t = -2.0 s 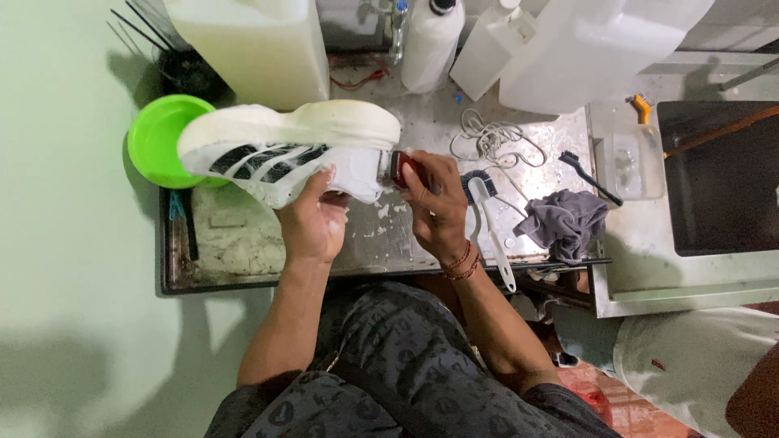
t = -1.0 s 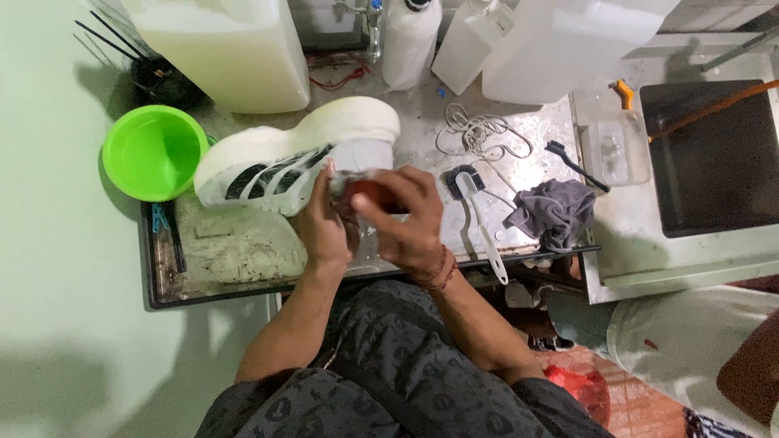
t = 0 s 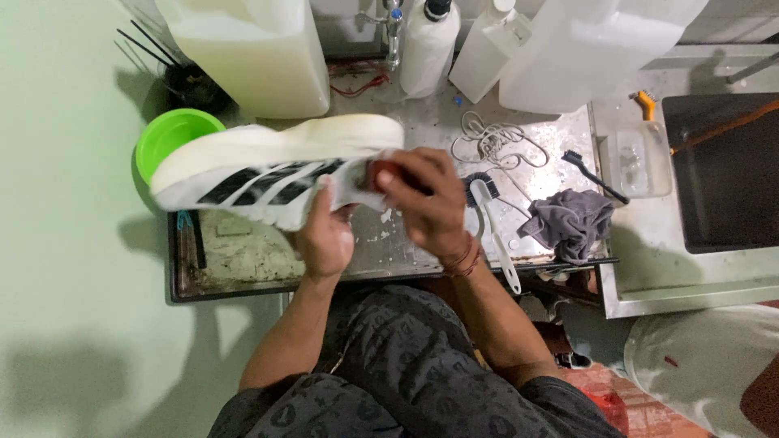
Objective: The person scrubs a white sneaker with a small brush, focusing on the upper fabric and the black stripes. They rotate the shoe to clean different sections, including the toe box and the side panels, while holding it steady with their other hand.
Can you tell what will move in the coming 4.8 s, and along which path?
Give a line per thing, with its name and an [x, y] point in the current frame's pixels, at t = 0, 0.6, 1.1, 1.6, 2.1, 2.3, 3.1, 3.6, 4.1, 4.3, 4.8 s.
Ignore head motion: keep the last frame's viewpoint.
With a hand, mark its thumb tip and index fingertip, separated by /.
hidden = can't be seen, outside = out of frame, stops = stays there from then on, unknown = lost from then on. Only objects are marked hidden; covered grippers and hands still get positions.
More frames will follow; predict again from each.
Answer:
white sneaker with black stripes: [278, 168] [265, 174] [280, 163] [282, 155] [305, 145] [309, 142] [318, 149] [324, 157] [327, 158] [318, 158] [336, 155]
reddish-brown scrub brush: [383, 176] [393, 175] [369, 198] [406, 163] [389, 163] [380, 166] [397, 147] [396, 166] [395, 172] [403, 167] [371, 178]
left hand: [333, 187]/[340, 175] [335, 186]/[349, 188] [328, 214]/[326, 195] [307, 181]/[320, 160] [335, 169]/[332, 143] [334, 157]/[337, 143] [330, 164]/[326, 137] [363, 177]/[353, 155] [354, 174]/[341, 147] [345, 176]/[334, 150] [345, 160]/[357, 159]
right hand: [412, 237]/[378, 181] [400, 186]/[388, 178] [373, 209]/[365, 204] [410, 182]/[407, 166] [394, 182]/[389, 167] [384, 186]/[375, 172] [399, 165]/[394, 148] [396, 184]/[394, 166] [398, 187]/[392, 174] [407, 181]/[404, 164] [368, 200]/[363, 179]

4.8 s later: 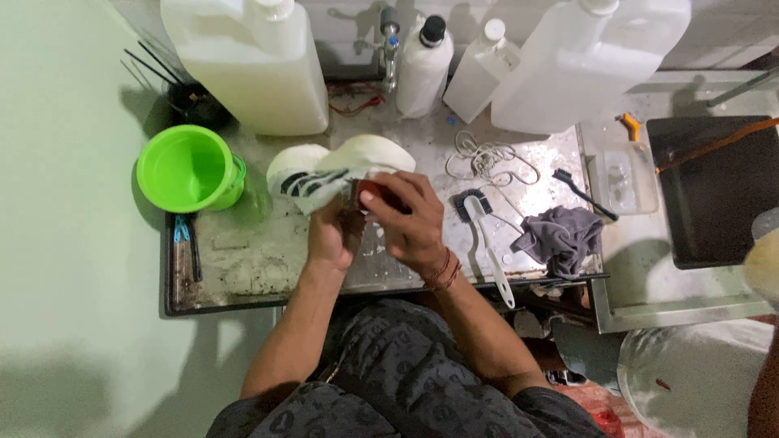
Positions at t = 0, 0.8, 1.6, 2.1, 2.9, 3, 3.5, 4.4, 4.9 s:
white sneaker with black stripes: [335, 173] [343, 169] [335, 172] [356, 171] [357, 172] [353, 173] [327, 163] [299, 156] [329, 184]
reddish-brown scrub brush: [369, 196] [381, 199] [400, 180] [379, 189] [387, 188] [388, 196] [351, 188] [334, 191] [415, 216]
left hand: [344, 178]/[356, 177] [314, 171]/[335, 161] [340, 173]/[351, 161] [362, 195]/[367, 181] [338, 187]/[345, 171] [332, 188]/[340, 174] [311, 171]/[320, 164] [315, 180]/[311, 202] [314, 161]/[323, 179]
right hand: [365, 217]/[361, 196] [379, 210]/[374, 197] [407, 192]/[402, 178] [376, 206]/[373, 189] [390, 205]/[396, 181] [389, 212]/[394, 186] [357, 202]/[358, 179] [342, 207]/[339, 185] [426, 200]/[430, 186]

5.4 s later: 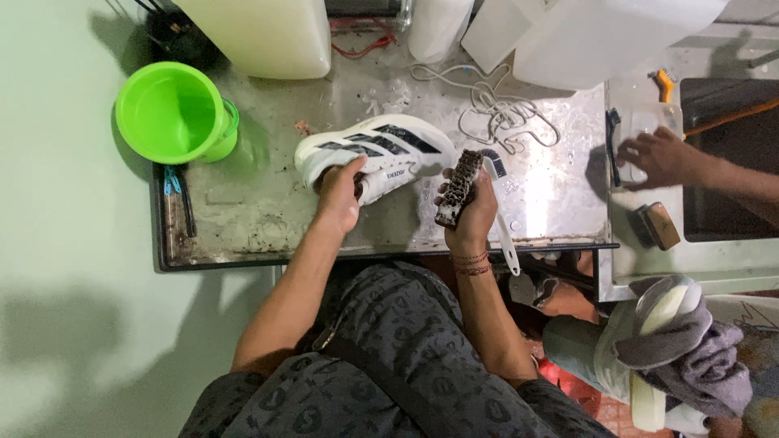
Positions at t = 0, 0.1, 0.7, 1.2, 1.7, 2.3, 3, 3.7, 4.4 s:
white sneaker with black stripes: [375, 152] [375, 153] [376, 131] [387, 139] [404, 158] [397, 140] [381, 150] stops
reddish-brown scrub brush: [459, 190] [457, 194] [518, 167] [605, 153] [646, 140] [643, 149] [409, 142] [380, 175] [375, 178]
left hand: [369, 147]/[365, 156] [373, 160]/[370, 162] [383, 113]/[371, 133] [382, 128]/[366, 154] [388, 165]/[392, 154] [396, 166]/[392, 142] [387, 190]/[393, 174] [336, 122]/[398, 136] [331, 136]/[389, 147]
right hand: [480, 173]/[467, 163] [477, 178]/[465, 169] [535, 161]/[529, 151] [616, 148]/[614, 146] [640, 151]/[655, 152] [653, 147]/[654, 143] [424, 156]/[412, 141] [405, 175]/[388, 175] [394, 178]/[376, 178]

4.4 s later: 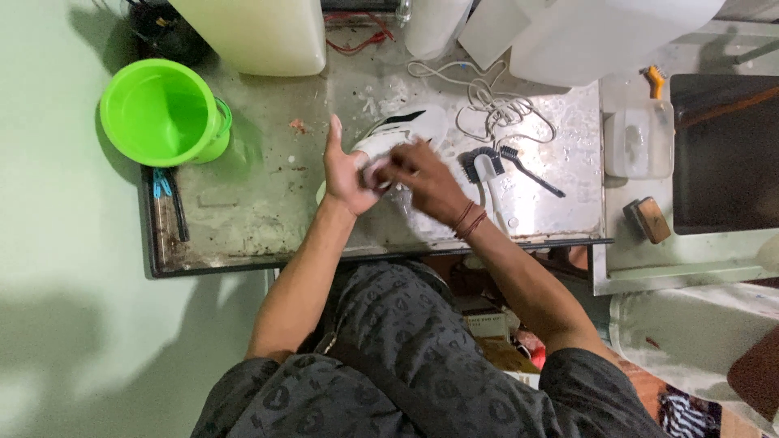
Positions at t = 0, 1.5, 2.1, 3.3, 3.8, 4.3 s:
white sneaker with black stripes: [383, 144] [388, 146] [388, 150] [403, 147] [413, 150] [402, 162]
reddish-brown scrub brush: [380, 172] [433, 154] [436, 142] [445, 145] [420, 166] [428, 155]
left hand: [334, 129]/[393, 140] [378, 129]/[395, 134] [392, 147]/[392, 143] [400, 128]/[418, 129] [384, 121]/[447, 138] [376, 131]/[425, 140]
right hand: [399, 171]/[380, 172] [440, 159]/[444, 136] [413, 157]/[434, 133] [433, 154]/[452, 135] [432, 181]/[420, 162] [440, 174]/[428, 153]

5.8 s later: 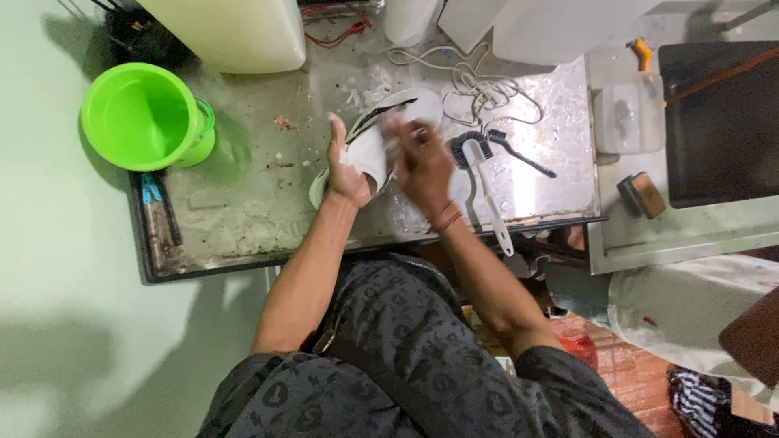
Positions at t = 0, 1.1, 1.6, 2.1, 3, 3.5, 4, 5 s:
white sneaker with black stripes: [372, 144] [372, 138] [372, 144] [369, 138] [368, 124] [367, 127] [369, 132] [372, 139]
reddish-brown scrub brush: [398, 125] [369, 134] [395, 113] [378, 133] [369, 171] [391, 121] [404, 84] [412, 88]
left hand: [324, 114]/[397, 108] [306, 102]/[373, 119] [314, 113]/[388, 113] [295, 116]/[379, 115] [289, 135]/[351, 105] [276, 136]/[362, 104] [287, 132]/[367, 105] [293, 146]/[372, 120]
right hand: [398, 148]/[396, 124] [373, 154]/[367, 133] [394, 127]/[398, 108] [387, 149]/[378, 131] [387, 182]/[369, 174] [407, 138]/[396, 124] [404, 101]/[407, 81] [415, 107]/[416, 86]

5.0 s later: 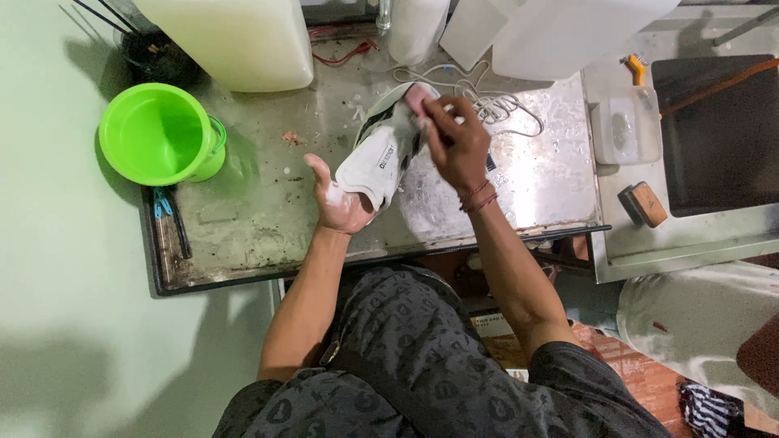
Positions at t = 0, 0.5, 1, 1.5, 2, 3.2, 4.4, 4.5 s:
white sneaker with black stripes: [382, 151] [383, 148] [386, 141] [380, 150] [379, 155] [381, 168] [363, 163] [361, 160]
reddish-brown scrub brush: [421, 102] [411, 92] [367, 146] [390, 116] [394, 119] [396, 133] [401, 147] [399, 148]
left hand: [306, 158]/[381, 132] [309, 157]/[387, 134] [311, 153]/[382, 132] [311, 153]/[387, 126] [314, 152]/[385, 135] [339, 151]/[393, 132] [381, 145]/[384, 147] [357, 137]/[368, 142]
right hand: [424, 119]/[425, 100] [417, 106]/[416, 87] [381, 161]/[370, 141] [399, 135]/[391, 118] [399, 138]/[396, 118] [402, 154]/[399, 133] [388, 175]/[394, 166] [384, 175]/[392, 168]

